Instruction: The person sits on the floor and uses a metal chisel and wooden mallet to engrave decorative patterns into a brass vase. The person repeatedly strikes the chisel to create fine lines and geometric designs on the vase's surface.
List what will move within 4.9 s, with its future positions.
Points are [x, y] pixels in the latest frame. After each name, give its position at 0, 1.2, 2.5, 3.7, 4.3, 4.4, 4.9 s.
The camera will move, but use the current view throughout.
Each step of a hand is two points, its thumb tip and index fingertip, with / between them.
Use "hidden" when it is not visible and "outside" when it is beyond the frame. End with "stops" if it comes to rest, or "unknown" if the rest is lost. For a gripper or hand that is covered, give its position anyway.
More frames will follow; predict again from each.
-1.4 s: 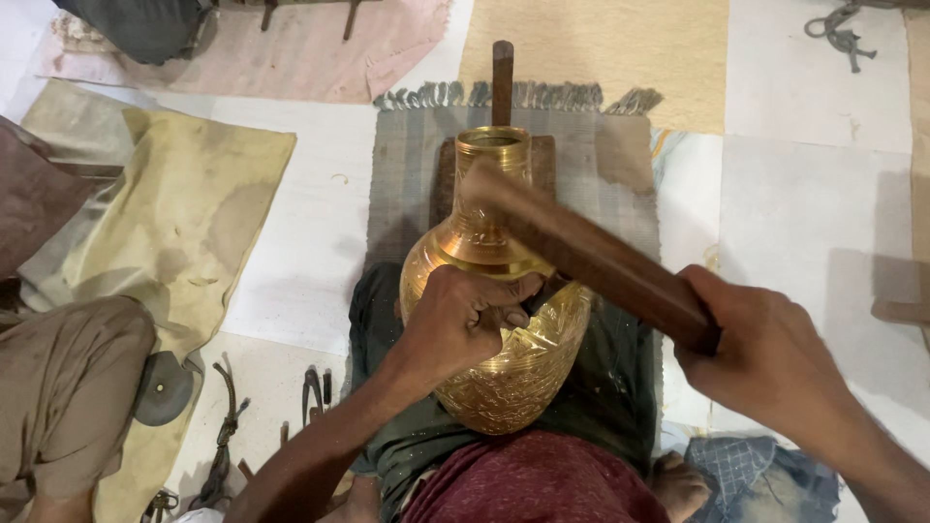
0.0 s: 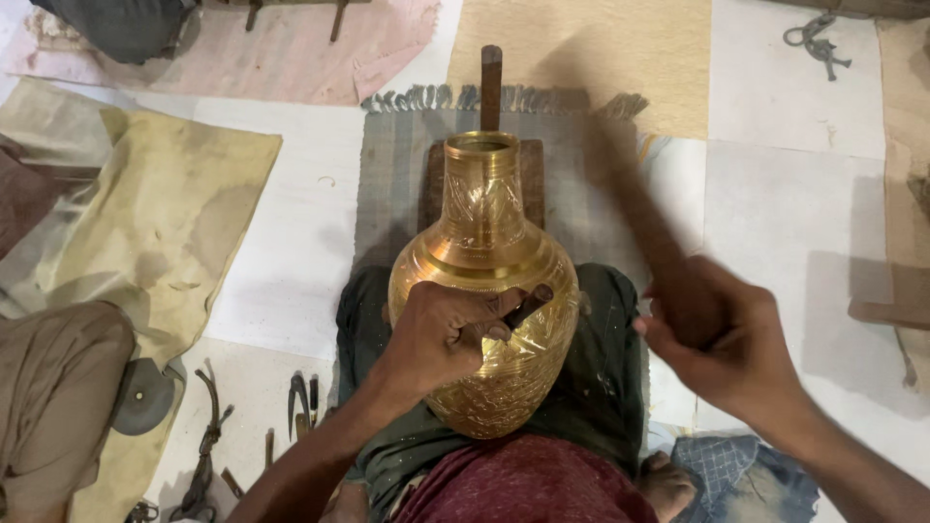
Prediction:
metal chisel: [523, 308] [527, 312] [519, 325] [518, 336] [537, 336] stops
wooden mallet stick: [647, 218] [725, 170] [670, 248] [555, 300] [617, 298] [822, 241] [758, 273]
left hand: [474, 344]/[505, 317] [481, 346]/[511, 320] [467, 351]/[505, 317] [481, 346]/[511, 328] [488, 348]/[507, 349] stops
right hand: [640, 326]/[650, 307] [648, 335]/[652, 307] [643, 354]/[648, 341] [643, 373]/[642, 344] [670, 375]/[668, 359] [662, 377]/[663, 357] [666, 370]/[675, 365]

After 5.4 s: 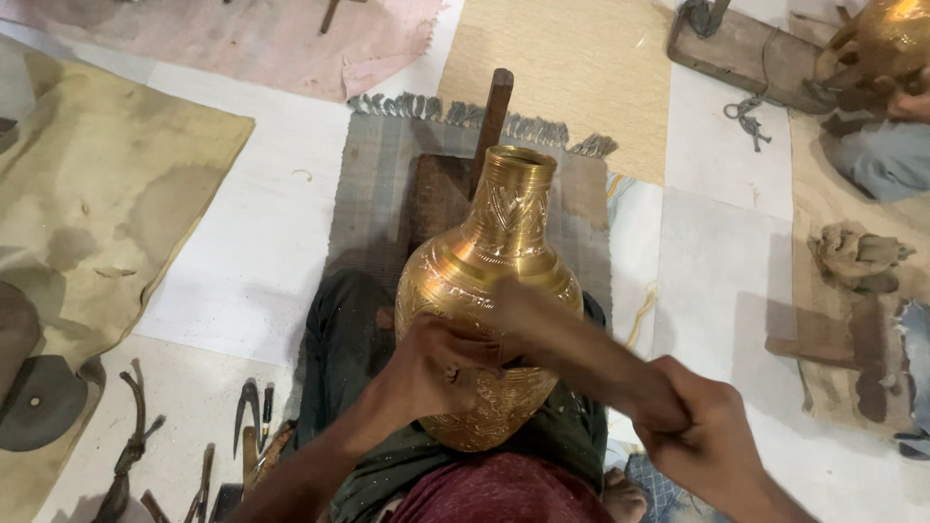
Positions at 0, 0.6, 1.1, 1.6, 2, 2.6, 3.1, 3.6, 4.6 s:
engraved brass vase: [490, 293] [490, 293] [490, 293] [490, 293] [490, 293] [490, 293] [490, 293] [484, 303] [515, 273]
metal chisel: [511, 359] [447, 329] [296, 355] [362, 461] [350, 406] [334, 324] [322, 282] [419, 210] hidden
wooden mallet stick: [589, 356] [575, 351] [592, 381] [586, 380] [581, 384] [622, 330] [628, 341] stops
left hand: [474, 375]/[495, 370] [435, 333]/[451, 338] [311, 341]/[295, 329] [372, 437]/[375, 435] [344, 482]/[347, 490] [359, 335]/[336, 308] [355, 277]/[357, 271] [448, 173]/[475, 185] [505, 39]/[530, 98]
right hand: [635, 404]/[654, 410] [596, 427]/[601, 402] [544, 429]/[546, 425] [547, 419]/[552, 405] [546, 416]/[549, 405] [608, 347]/[616, 338] [565, 371]/[559, 344] [528, 349]/[486, 337] [550, 322]/[492, 300]

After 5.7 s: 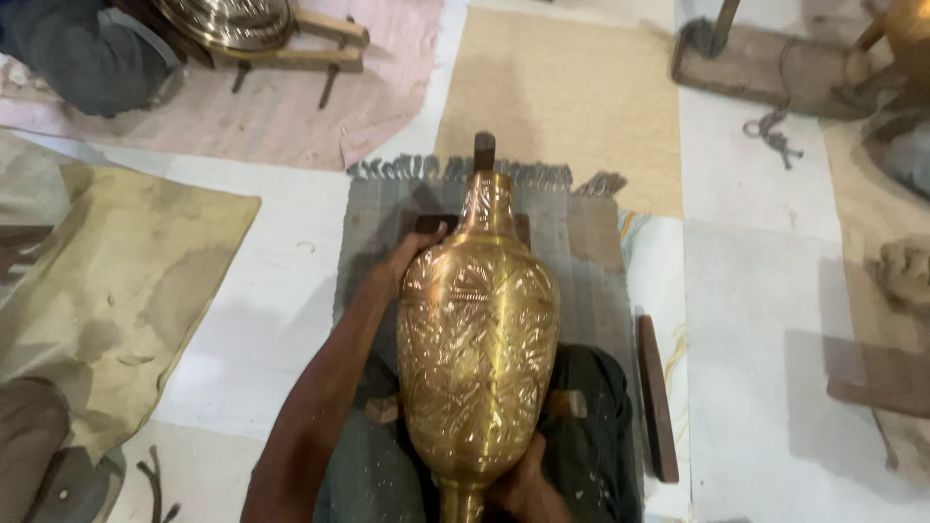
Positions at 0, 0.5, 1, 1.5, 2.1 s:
engraved brass vase: [478, 341] [475, 339] [481, 357] [473, 383] [468, 380]
metal chisel: hidden [340, 324] [341, 339] [342, 358] [345, 380]
left hand: [474, 204]/[476, 231] [372, 293]/[364, 292] [375, 345]/[382, 347] [364, 334]/[362, 364] [367, 365]/[370, 379]
right hand: [514, 401]/[463, 399] [531, 415]/[541, 378] [489, 381]/[490, 356] [475, 415]/[483, 377] [479, 434]/[484, 406]

